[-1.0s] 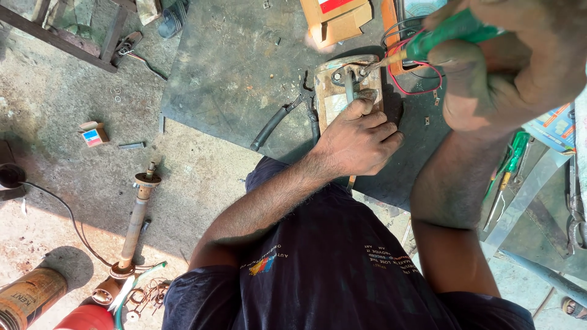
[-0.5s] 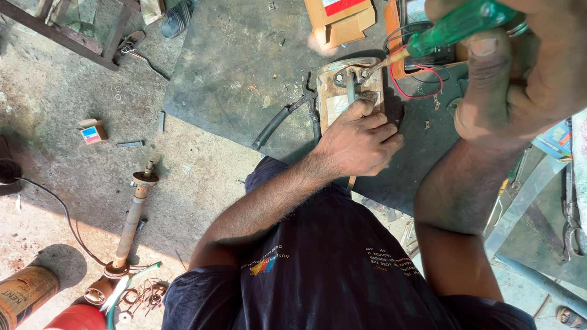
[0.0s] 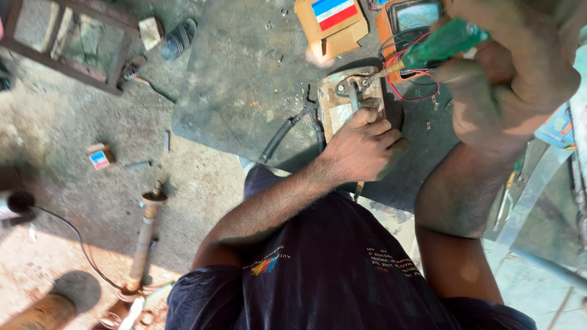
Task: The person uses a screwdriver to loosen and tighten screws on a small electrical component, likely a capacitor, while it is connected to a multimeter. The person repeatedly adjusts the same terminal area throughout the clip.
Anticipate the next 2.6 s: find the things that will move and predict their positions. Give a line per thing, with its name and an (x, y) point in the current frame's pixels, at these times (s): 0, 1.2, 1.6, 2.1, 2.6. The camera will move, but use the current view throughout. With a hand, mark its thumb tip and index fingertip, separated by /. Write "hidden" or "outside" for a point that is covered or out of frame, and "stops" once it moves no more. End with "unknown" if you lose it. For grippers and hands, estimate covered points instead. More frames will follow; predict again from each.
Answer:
green-handled screwdriver: (427, 51) hidden hidden hidden (470, 203)
boxy metal electrical component with cable: (351, 108) (360, 125) (357, 123) (355, 124) (360, 122)
left hand: (391, 156)/(400, 143) (366, 103)/(380, 85) (360, 85)/(374, 90) (359, 92)/(375, 76) (338, 109)/(372, 84)
right hand: (451, 51)/(476, 1) (380, 152)/(389, 126) (376, 153)/(383, 127) (372, 154)/(383, 128) (505, 207)/(485, 195)

